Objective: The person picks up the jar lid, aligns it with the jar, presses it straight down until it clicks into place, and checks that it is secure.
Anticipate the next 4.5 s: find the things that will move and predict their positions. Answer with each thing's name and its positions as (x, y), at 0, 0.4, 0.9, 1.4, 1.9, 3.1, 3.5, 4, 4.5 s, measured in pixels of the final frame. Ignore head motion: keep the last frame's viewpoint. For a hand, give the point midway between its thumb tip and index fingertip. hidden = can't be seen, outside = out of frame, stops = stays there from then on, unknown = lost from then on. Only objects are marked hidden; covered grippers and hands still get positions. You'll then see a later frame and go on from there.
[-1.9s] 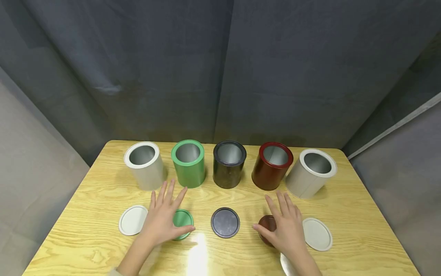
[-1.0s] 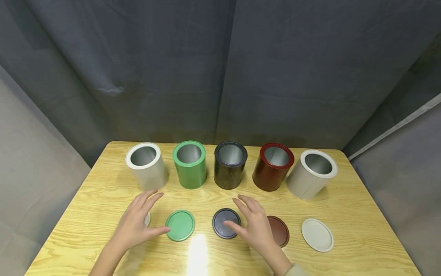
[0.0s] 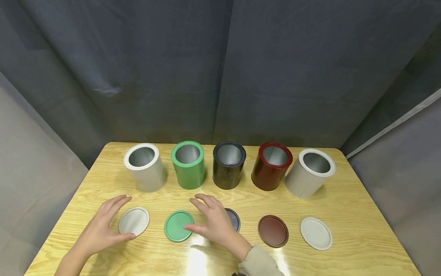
white round lid: (134, 222) (134, 222) (134, 222) (134, 222) (134, 222) (137, 221) (137, 218) (138, 216) (137, 214)
left hand: (143, 215) (138, 215) (131, 214) (128, 215) (133, 220) (136, 222) (137, 220) (136, 218) (135, 216)
right hand: (195, 211) (182, 211) (171, 210) (158, 212) (151, 219) (151, 218) (151, 216) stops

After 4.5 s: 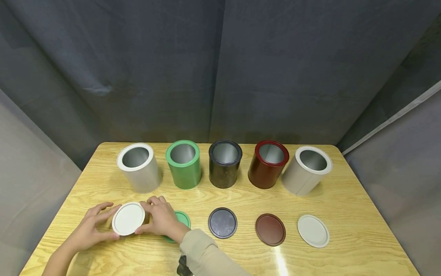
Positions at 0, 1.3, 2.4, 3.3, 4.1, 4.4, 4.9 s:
white round lid: (128, 219) (127, 212) (125, 203) (126, 187) (125, 170) (126, 164) (127, 159)
left hand: (130, 217) (129, 213) (123, 205) (125, 190) (126, 173) (125, 167) (128, 161)
right hand: (146, 214) (145, 208) (144, 200) (144, 186) (145, 170) (145, 164) (147, 159)

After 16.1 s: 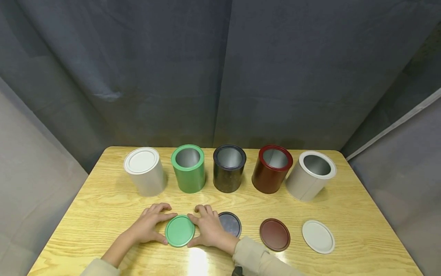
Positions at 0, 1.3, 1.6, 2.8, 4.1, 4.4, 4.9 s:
green round lid: (180, 231) (181, 227) (180, 225) (181, 216) (183, 194) (184, 189) (185, 183)
left hand: (182, 225) (181, 222) (181, 220) (180, 212) (179, 196) (181, 191) (184, 185)
right hand: (194, 227) (195, 222) (196, 221) (197, 212) (199, 192) (200, 188) (199, 182)

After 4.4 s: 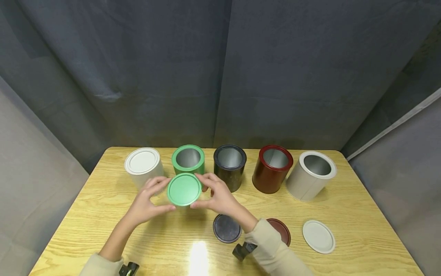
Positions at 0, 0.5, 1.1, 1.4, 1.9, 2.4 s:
green round lid: (184, 189) (185, 183) (186, 175) (186, 171) (188, 164) (188, 158)
left hand: (182, 191) (184, 185) (186, 177) (186, 174) (187, 166) (188, 159)
right hand: (200, 188) (200, 182) (202, 174) (202, 170) (203, 164) (204, 158)

